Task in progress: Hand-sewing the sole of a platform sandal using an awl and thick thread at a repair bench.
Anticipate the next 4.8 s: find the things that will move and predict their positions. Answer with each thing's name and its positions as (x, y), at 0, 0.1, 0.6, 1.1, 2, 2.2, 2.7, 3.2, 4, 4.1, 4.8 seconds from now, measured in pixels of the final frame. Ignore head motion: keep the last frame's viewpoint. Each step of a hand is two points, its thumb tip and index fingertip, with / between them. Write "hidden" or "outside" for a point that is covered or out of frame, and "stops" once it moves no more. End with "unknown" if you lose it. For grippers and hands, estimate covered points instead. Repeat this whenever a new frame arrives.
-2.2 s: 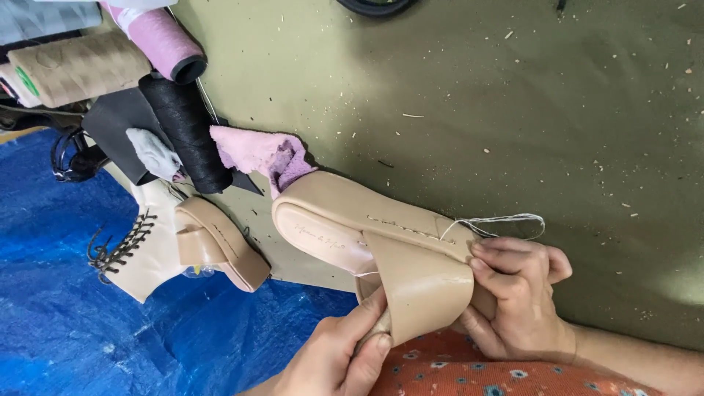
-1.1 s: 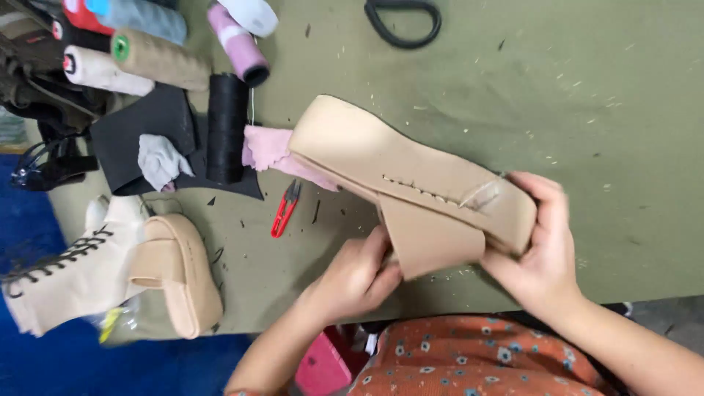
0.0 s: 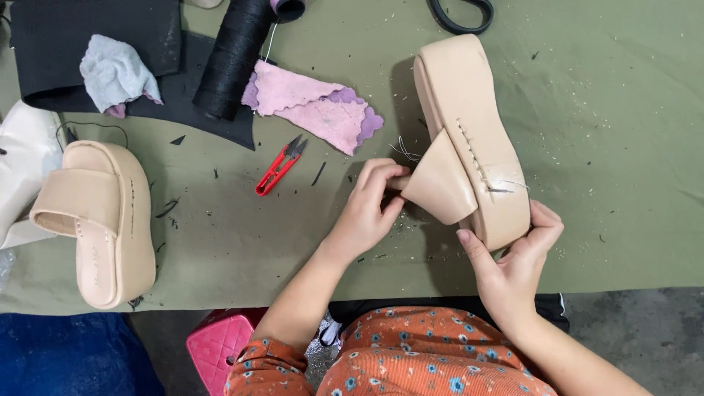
beige platform sandal: (468, 143) (465, 144) (447, 141) (446, 141) (440, 131) (441, 129) (441, 129) (441, 130) (439, 130) (439, 130) (436, 136)
thick white thread: (509, 184) (509, 184) (509, 184) (509, 184) (497, 155) (516, 156) (543, 139) (508, 145) (497, 163) (498, 163) (516, 156)
left hand: (394, 196)/(404, 171) (391, 193)/(402, 174) (382, 189)/(392, 189) (390, 189)/(394, 187) (377, 182)/(392, 173) (381, 182)/(396, 167) (384, 182)/(397, 166) (385, 183)/(397, 165) (384, 185)/(396, 166) (383, 184)/(392, 171) (391, 195)/(404, 182)
right hand: (465, 234)/(527, 211) (464, 235)/(523, 209) (464, 235)/(514, 201) (475, 224)/(519, 186) (512, 158)/(509, 159) (539, 159)/(540, 166) (600, 134)/(582, 146) (551, 124)/(552, 121) (505, 173)/(536, 140) (506, 171)/(536, 139) (529, 156)/(522, 164)

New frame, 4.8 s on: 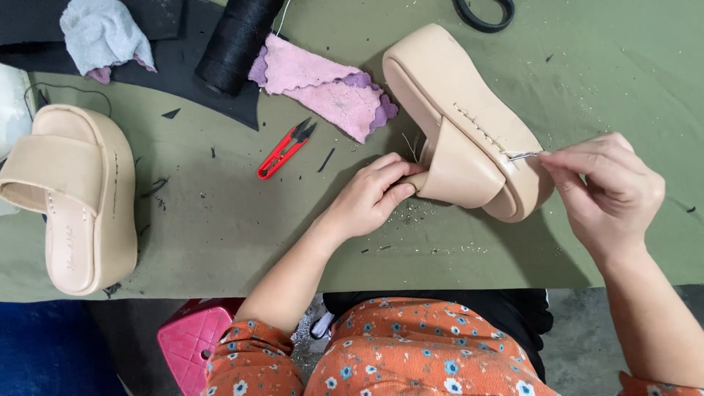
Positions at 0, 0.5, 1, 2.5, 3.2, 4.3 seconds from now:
beige platform sandal: (462, 128) (473, 127) (470, 137) (481, 144) (460, 145) (456, 151)
wooden-handled awl: (415, 181) (430, 184) (439, 194) (459, 205) (440, 210) (430, 218)
thick white thread: (530, 154) (546, 145) (543, 140) (563, 135) (534, 127) (525, 133)
left hand: (412, 184)/(421, 173) (425, 189)/(432, 174) (426, 217)/(439, 196) (463, 214)/(435, 212) (445, 223)/(419, 221) (434, 233)/(411, 228)
right hand: (553, 153)/(546, 160) (516, 215)/(548, 153) (528, 200)/(548, 158) (538, 167)/(568, 154) (520, 158)/(544, 150) (516, 162)/(535, 148)

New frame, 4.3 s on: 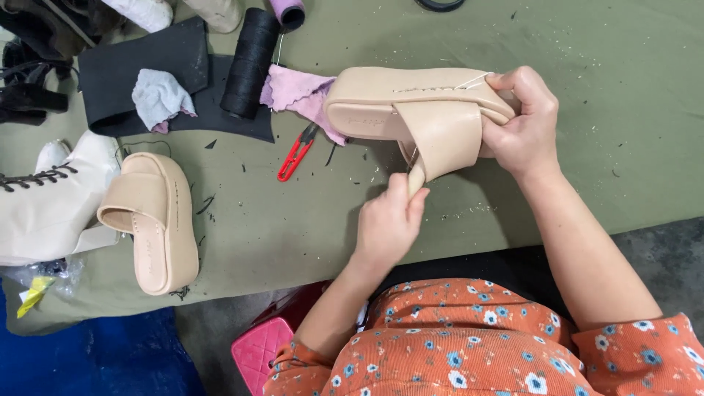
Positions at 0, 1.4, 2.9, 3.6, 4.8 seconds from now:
beige platform sandal: (424, 113) (437, 100) (470, 91) (461, 88) (426, 111)
wooden-handled awl: (416, 179) (416, 180) (392, 183) (392, 183) hidden
thick white thread: (476, 80) (445, 149) (538, 109) (540, 90) hidden
left hand: (423, 193)/(405, 194) (413, 211)/(396, 208) (498, 136)/(483, 150) (483, 103)/(492, 113) (451, 116)/(453, 110)
right hand: (479, 109)/(492, 92) (497, 90)/(515, 71) (539, 69)/(547, 67) (524, 71)/(539, 66) (489, 82)/(509, 88)

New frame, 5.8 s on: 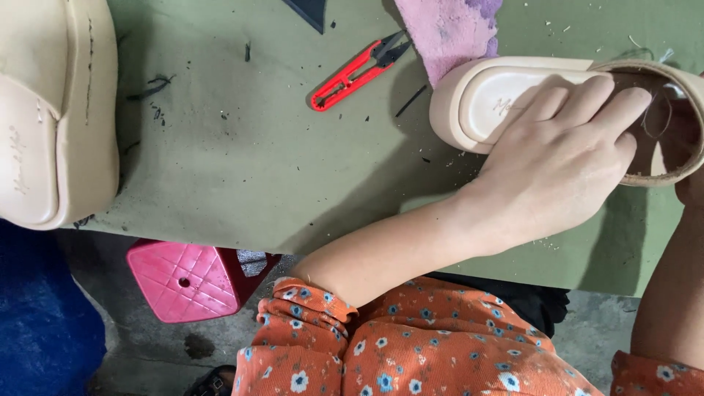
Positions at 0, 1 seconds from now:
thick white thread: (657, 113) (650, 64)
left hand: (608, 139)/(595, 164) (635, 145)/(615, 160)
right hand: (658, 103)/(642, 74) (656, 123)/(666, 130)

